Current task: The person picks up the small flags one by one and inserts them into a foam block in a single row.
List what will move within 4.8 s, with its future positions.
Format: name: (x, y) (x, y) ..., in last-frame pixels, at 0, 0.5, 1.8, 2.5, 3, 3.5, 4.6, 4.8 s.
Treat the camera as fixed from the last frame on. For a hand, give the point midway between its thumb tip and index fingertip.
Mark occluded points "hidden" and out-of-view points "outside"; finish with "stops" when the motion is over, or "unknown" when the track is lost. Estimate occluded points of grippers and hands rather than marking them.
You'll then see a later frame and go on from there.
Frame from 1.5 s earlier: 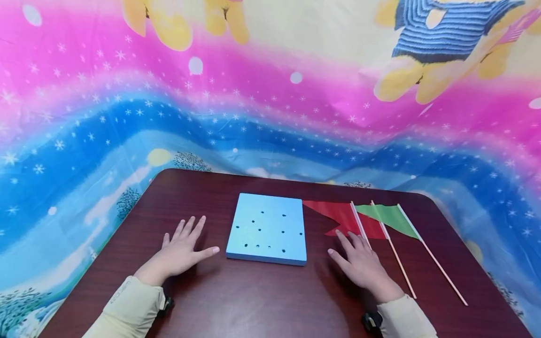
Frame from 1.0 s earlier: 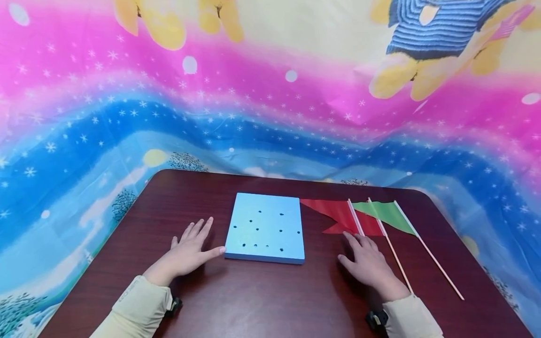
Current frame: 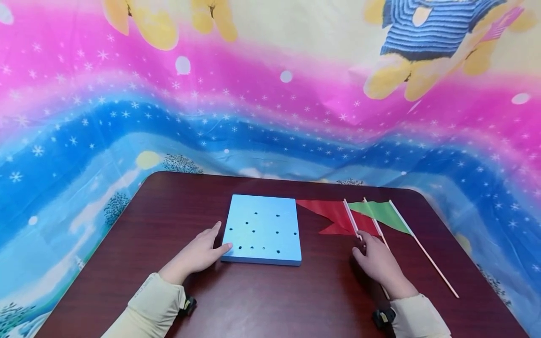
red pennant flag on a wooden stick: (338, 212) (338, 212) (338, 212) (338, 212) (338, 213) (342, 210) (335, 186) (331, 183)
right hand: (360, 243) (368, 253) (371, 258) (372, 258) (377, 260) (376, 256) (349, 244) (342, 241)

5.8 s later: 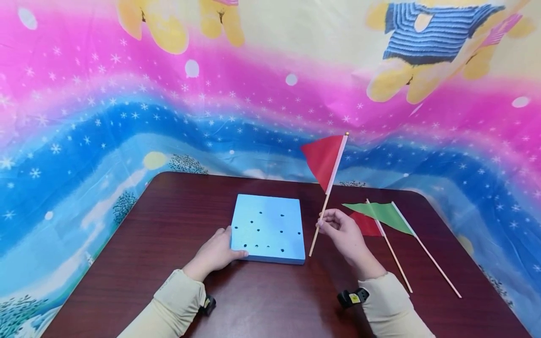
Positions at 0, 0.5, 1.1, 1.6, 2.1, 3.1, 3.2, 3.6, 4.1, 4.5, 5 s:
red pennant flag on a wooden stick: (327, 163) (320, 160) (310, 157) (293, 155) (279, 154) (263, 151) (261, 151) (256, 153) (247, 154) (248, 155) (241, 154)
right hand: (322, 221) (311, 216) (300, 211) (289, 210) (278, 209) (264, 202) (263, 202) (255, 200) (246, 200) (245, 201) (242, 203)

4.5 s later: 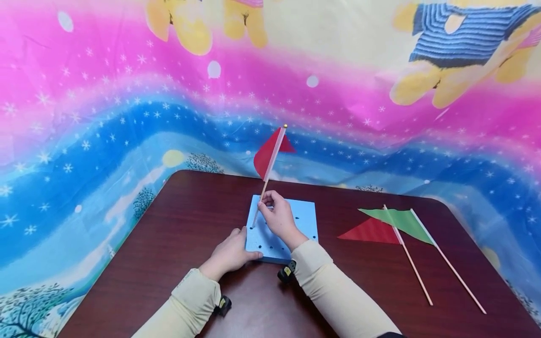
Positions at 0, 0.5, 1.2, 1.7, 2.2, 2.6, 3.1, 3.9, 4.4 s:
red pennant flag on a wooden stick: (266, 156) (260, 155) (248, 163) (245, 165) (246, 165) (240, 155) stops
right hand: (261, 202) (258, 204) (253, 209) (253, 210) (253, 212) (255, 213) (263, 213) (287, 214) (301, 214)

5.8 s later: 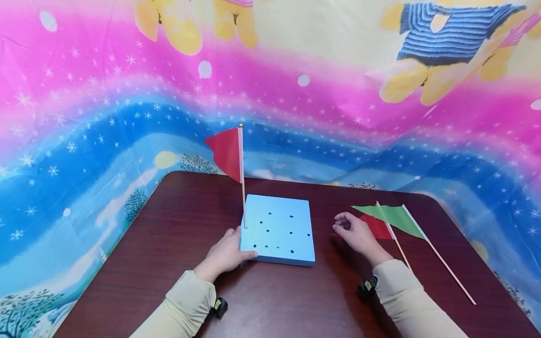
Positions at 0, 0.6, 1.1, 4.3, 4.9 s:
red pennant flag on a wooden stick: (380, 229) (380, 229) (380, 229) hidden (378, 207)
right hand: (338, 224) (365, 232) (389, 238) unknown

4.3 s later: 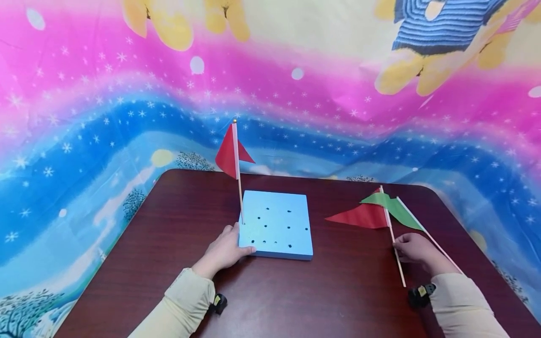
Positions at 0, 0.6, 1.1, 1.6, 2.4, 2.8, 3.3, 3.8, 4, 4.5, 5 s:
red pennant flag on a wooden stick: hidden (362, 203) (364, 191) (368, 179) (361, 159) (350, 157) (331, 158) (316, 157) (312, 158) (304, 155) (298, 152)

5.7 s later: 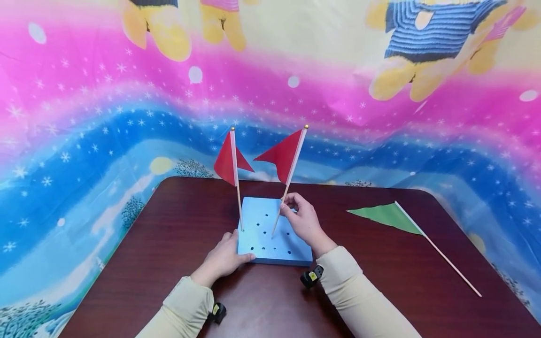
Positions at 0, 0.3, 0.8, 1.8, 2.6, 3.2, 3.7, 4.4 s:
red pennant flag on a wooden stick: (285, 158) (282, 158) (277, 158) (276, 160) (269, 167) stops
right hand: (283, 204) (280, 205) (276, 204) (275, 203) (272, 209) (272, 211) (277, 213) (312, 216)

